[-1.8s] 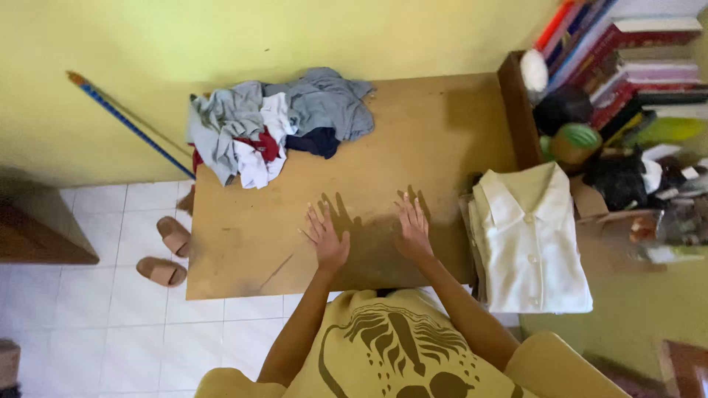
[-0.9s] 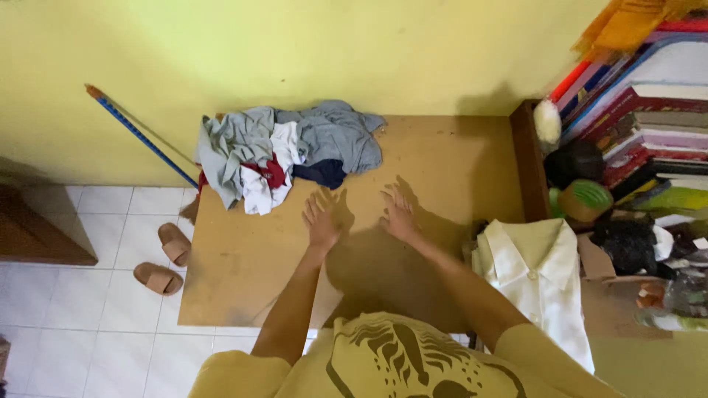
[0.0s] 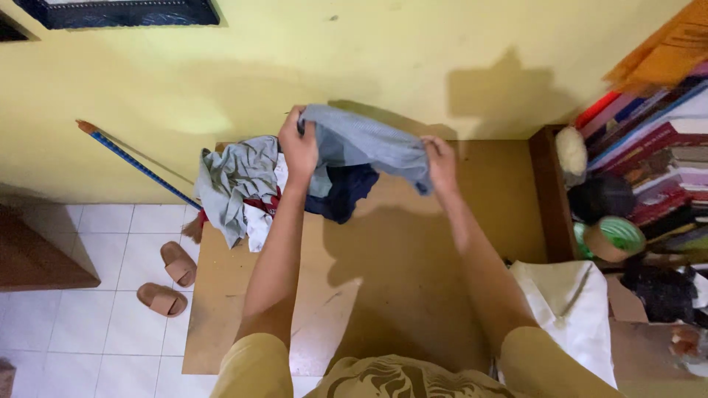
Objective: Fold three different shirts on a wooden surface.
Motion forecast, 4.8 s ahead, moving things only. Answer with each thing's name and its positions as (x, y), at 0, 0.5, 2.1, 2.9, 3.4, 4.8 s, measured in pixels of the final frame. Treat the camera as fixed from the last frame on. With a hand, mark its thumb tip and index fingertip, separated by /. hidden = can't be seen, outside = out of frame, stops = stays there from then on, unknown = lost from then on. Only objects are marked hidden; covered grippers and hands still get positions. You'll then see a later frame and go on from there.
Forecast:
grey long-sleeved shirt: (363, 144) (399, 192) (462, 264) (326, 250) (339, 285) (375, 284)
left hand: (310, 119)/(307, 110) (406, 140)/(405, 133) (327, 90)/(320, 71) (325, 296)/(304, 269) (314, 318)/(297, 299) (334, 228)/(335, 209)
right hand: (427, 142)/(421, 141) (416, 189)/(441, 152) (629, 268)/(607, 259) (412, 279)/(397, 259) (418, 270)/(421, 266) (399, 207)/(402, 208)

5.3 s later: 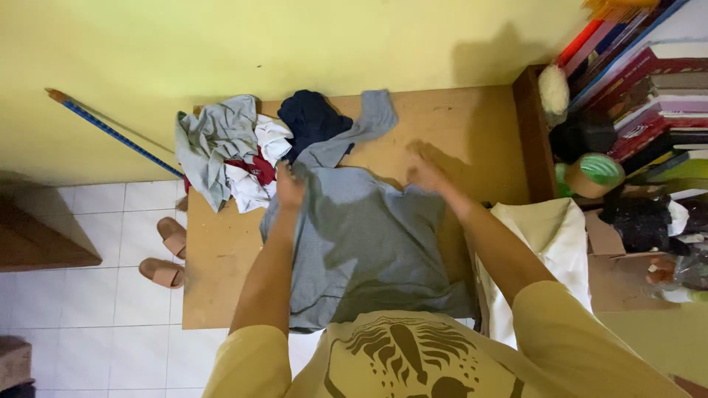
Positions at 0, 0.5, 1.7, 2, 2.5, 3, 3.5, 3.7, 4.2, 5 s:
grey long-sleeved shirt: (365, 241) (374, 239) (359, 190) (356, 194) (357, 192) (358, 206) (360, 210) (362, 211) (364, 218) (364, 197)
left hand: (300, 174)/(291, 163) (278, 207)/(271, 200) (269, 257)/(252, 255) (282, 252)/(250, 272) (270, 270)/(267, 277) (258, 314)/(258, 320) (269, 306)/(272, 313) (272, 309)/(276, 321) (253, 298)/(259, 304) (251, 233)/(256, 232)
right hand: (407, 173)/(406, 151) (443, 157)/(446, 144) (420, 294)/(423, 284) (401, 282)/(409, 262) (410, 290)/(408, 270) (438, 298)/(431, 278) (448, 282)/(472, 277) (452, 284)/(463, 285) (487, 283)/(487, 277) (472, 223)/(467, 221)

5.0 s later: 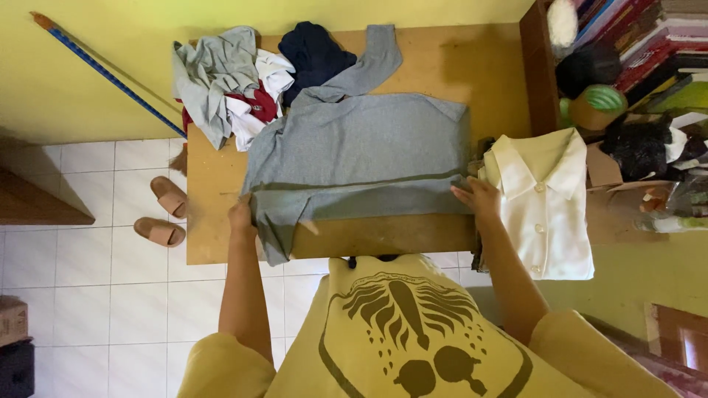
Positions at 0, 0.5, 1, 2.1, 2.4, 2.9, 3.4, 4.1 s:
grey long-sleeved shirt: (363, 155) (364, 152) (363, 154) (349, 155) (349, 154) (345, 157) (346, 159) (339, 160)
left hand: (248, 192)/(253, 192) (250, 241)/(219, 238) (293, 261)/(294, 261) (292, 197)/(283, 208) (300, 196)/(290, 206) (284, 183)/(274, 190) (283, 183)/(275, 191) (284, 208)/(259, 193)
right hand: (473, 179)/(467, 178) (418, 206)/(422, 186) (413, 212)/(412, 195) (364, 206)/(362, 195) (364, 183)/(365, 173) (370, 173)/(361, 148) (367, 203)/(355, 188) (303, 34)/(267, 24)

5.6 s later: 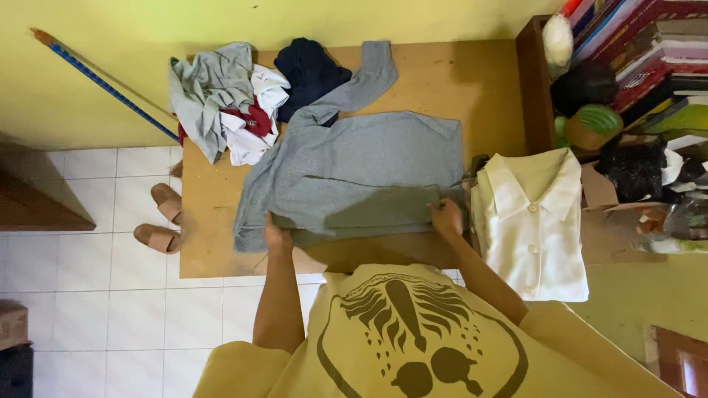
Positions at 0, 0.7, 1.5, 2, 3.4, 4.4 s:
grey long-sleeved shirt: (356, 177) (361, 197) (363, 195) (363, 191) (361, 203) (360, 214)
left hand: (266, 210)/(278, 202) (316, 245)/(291, 221) (263, 153)/(258, 150) (281, 143)/(265, 136) (247, 171)/(246, 165) (255, 211)/(259, 206)
right hand: (427, 206)/(442, 202) (418, 256)/(424, 224) (416, 182)/(416, 157) (450, 146)/(453, 111) (481, 158)/(482, 152) (440, 216)/(434, 194)

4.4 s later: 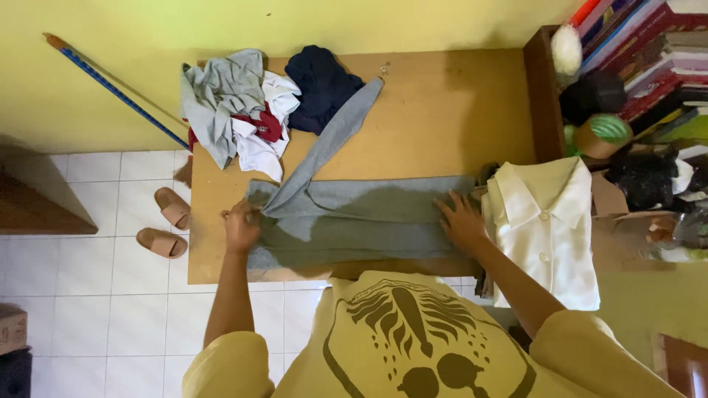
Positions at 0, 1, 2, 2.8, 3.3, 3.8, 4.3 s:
left hand: (257, 215)/(261, 211) (262, 198)/(266, 191) (260, 196)/(258, 194) (279, 225)/(276, 215) (264, 212)/(256, 202) (260, 200)/(257, 195) (318, 217)/(278, 182)
right hand: (440, 222)/(434, 200) (367, 107)/(349, 85) (336, 305)/(328, 299) (429, 191)/(440, 168) (456, 199)/(470, 186) (453, 191)/(447, 185) (417, 214)/(422, 191)

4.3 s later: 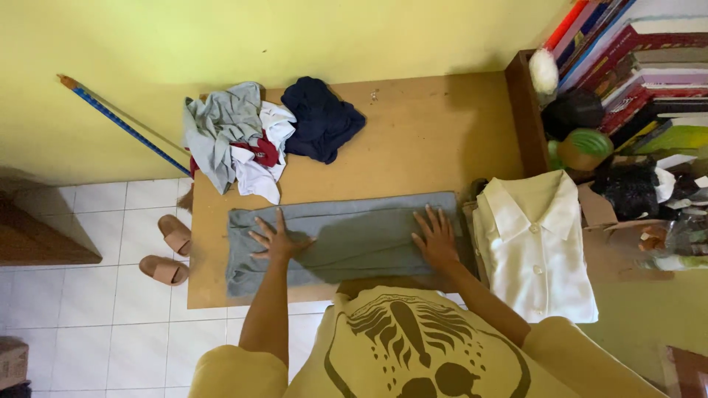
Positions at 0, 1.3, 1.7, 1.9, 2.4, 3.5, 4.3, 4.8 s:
grey long-sleeved shirt: (347, 241) (361, 238) (388, 236) (357, 236) (347, 242) (352, 240) (357, 206) (374, 188)
left hand: (316, 242)/(276, 210) (405, 251)/(408, 228) (439, 220)/(447, 198) (375, 204)/(393, 210) (309, 218)/(329, 214) (344, 241)/(323, 212) (363, 218)/(356, 205) (333, 211)/(345, 201)
right hand: (413, 235)/(416, 212) (445, 223)/(467, 203) (461, 217)/(472, 200) (380, 228)/(384, 203) (363, 245)/(362, 220) (377, 224)/(386, 200) (374, 195)/(375, 180) (389, 242)/(367, 231)

